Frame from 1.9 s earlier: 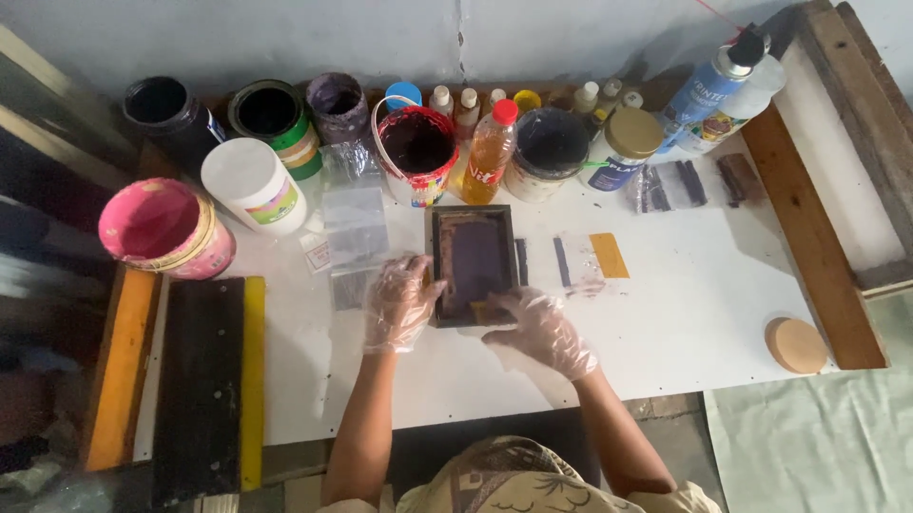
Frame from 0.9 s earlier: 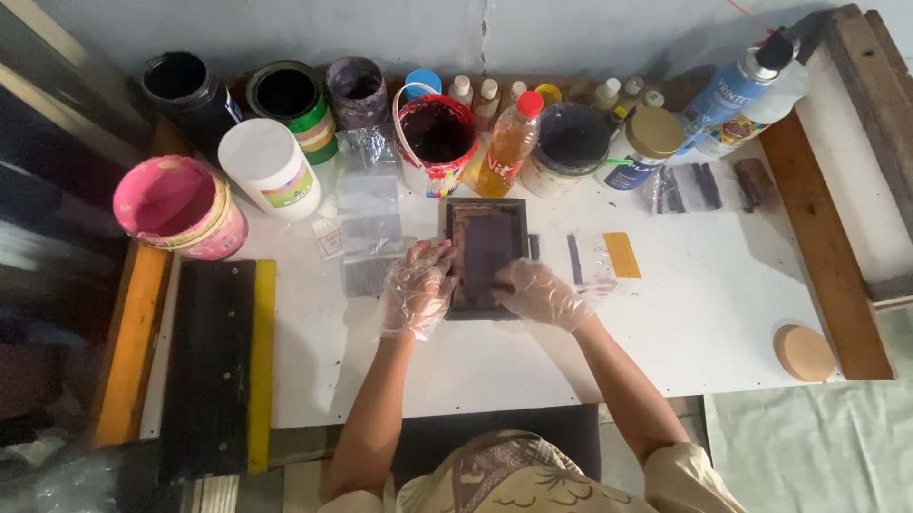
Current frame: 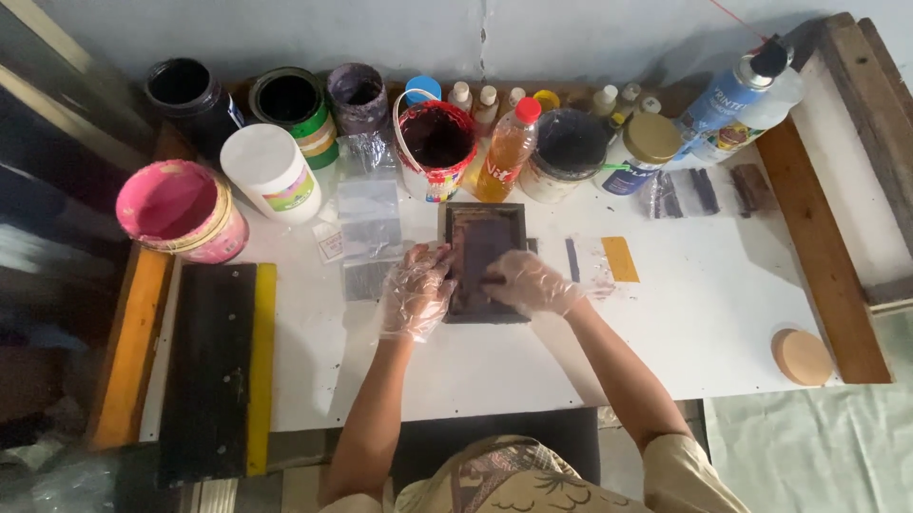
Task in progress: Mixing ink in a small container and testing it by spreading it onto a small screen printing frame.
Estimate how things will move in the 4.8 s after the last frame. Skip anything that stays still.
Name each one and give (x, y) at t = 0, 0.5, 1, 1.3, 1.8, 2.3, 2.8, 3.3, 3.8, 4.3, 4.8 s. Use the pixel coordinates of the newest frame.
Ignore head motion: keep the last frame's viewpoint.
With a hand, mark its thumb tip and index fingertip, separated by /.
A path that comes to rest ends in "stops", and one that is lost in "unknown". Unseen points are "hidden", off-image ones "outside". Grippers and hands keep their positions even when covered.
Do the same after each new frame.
small amber squeegee: (492, 279) (511, 226) (493, 242) (493, 284) (510, 243) (502, 243) (489, 255) (501, 239) (478, 267) (508, 236) (490, 258)
right hand: (480, 286)/(483, 279) (502, 225)/(504, 219) (487, 256)/(488, 239) (497, 295)/(494, 282) (506, 255)/(509, 252) (488, 246)/(496, 248) (492, 270)/(496, 259) (499, 247)/(497, 238) (483, 282)/(481, 267) (502, 240)/(504, 233) (493, 272)/(486, 260)

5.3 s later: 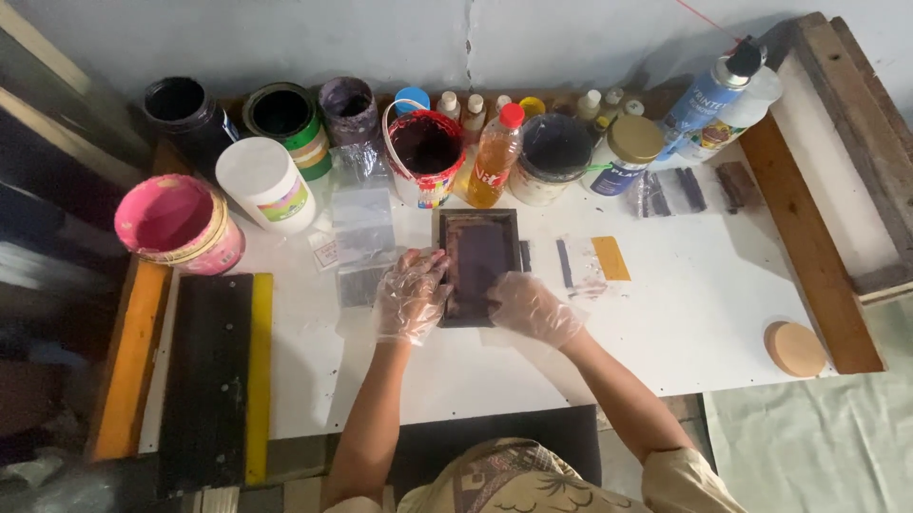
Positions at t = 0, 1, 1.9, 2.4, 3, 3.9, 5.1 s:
small amber squeegee: (494, 302) (500, 304) (491, 274) (496, 241) (489, 303) (486, 313) (484, 313)
right hand: (492, 304)/(490, 297) (500, 310)/(500, 306) (485, 275)/(485, 264) (483, 244)/(488, 233) (479, 303)/(482, 297) (487, 322)/(493, 315) (591, 255)/(596, 255)

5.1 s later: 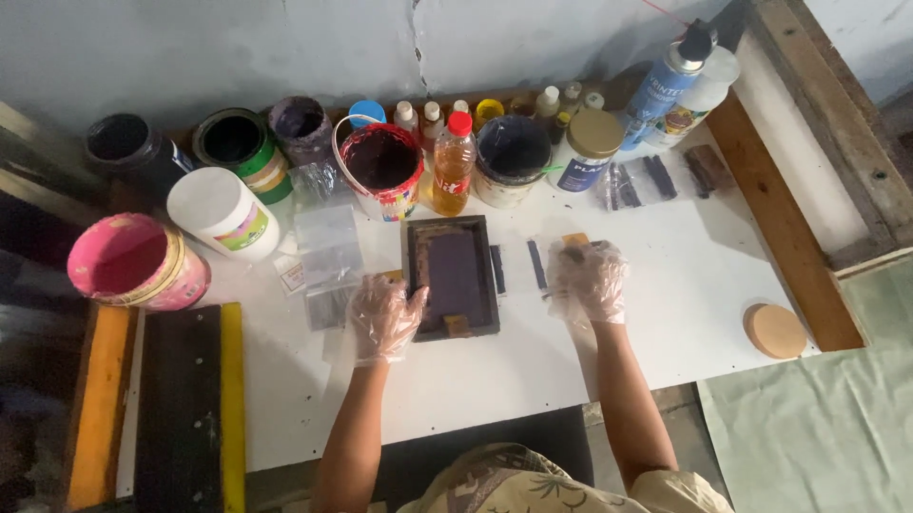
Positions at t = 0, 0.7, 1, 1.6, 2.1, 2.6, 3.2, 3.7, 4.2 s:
small black screen printing frame: (452, 278) (447, 271) (447, 271) (442, 271) (420, 279) (310, 349) (260, 374) (271, 396) (254, 405)
small amber squeegee: (456, 325) (450, 323) (448, 326) (441, 327) (418, 338) (321, 418) (266, 440) (267, 471) (246, 481)
left hand: (425, 290)/(403, 289) (411, 288)/(399, 298) (410, 290)/(397, 298) (406, 289)/(393, 296) (380, 293)/(368, 298) (263, 387)/(252, 401) (207, 413)/(189, 422) (209, 435)/(184, 448) (184, 447)/(164, 467)
right hand: (560, 256)/(566, 255) (551, 266)/(553, 266) (561, 261)/(564, 261) (572, 254)/(580, 255) (562, 263)/(570, 265) (571, 257)/(576, 259) (586, 241)/(596, 247) (333, 410)/(336, 398) (285, 436)/(300, 427)

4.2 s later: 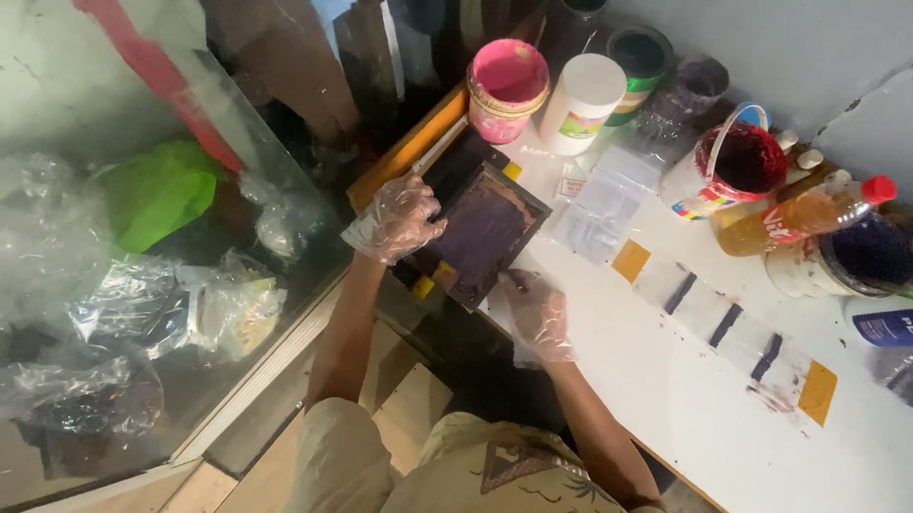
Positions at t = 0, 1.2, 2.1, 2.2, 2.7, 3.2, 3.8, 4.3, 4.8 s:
clear plastic sheet with dark ink stripes: (725, 325) (725, 325) (724, 320) (725, 320) (716, 316) (727, 316) (736, 315) (795, 335) outside
left hand: (445, 216)/(429, 216) (657, 284)/(652, 278) (681, 249)/(678, 240) (678, 251)/(674, 241) (665, 256)/(668, 245) (666, 259)/(672, 245) (682, 254)/(676, 248) (741, 278)/(747, 268) (882, 366)/(895, 350)
right hand: (501, 271)/(504, 277) (669, 305)/(673, 312) (855, 358)/(854, 365) (848, 357)/(862, 369) (825, 342)/(823, 351) (854, 359)/(861, 362) (861, 361)/(863, 366) outside outside

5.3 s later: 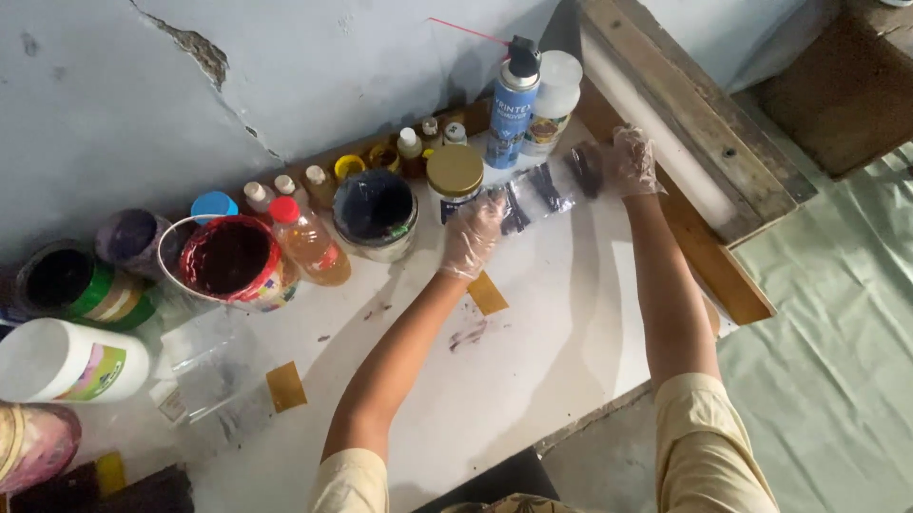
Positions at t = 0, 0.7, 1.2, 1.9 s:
left hand: (500, 202)/(495, 201) (484, 194)/(482, 204) (476, 205)/(473, 201) (470, 207)/(467, 219)
right hand: (581, 138)/(608, 127) (586, 129)/(606, 118) (589, 122)/(605, 112) (593, 120)/(605, 108)

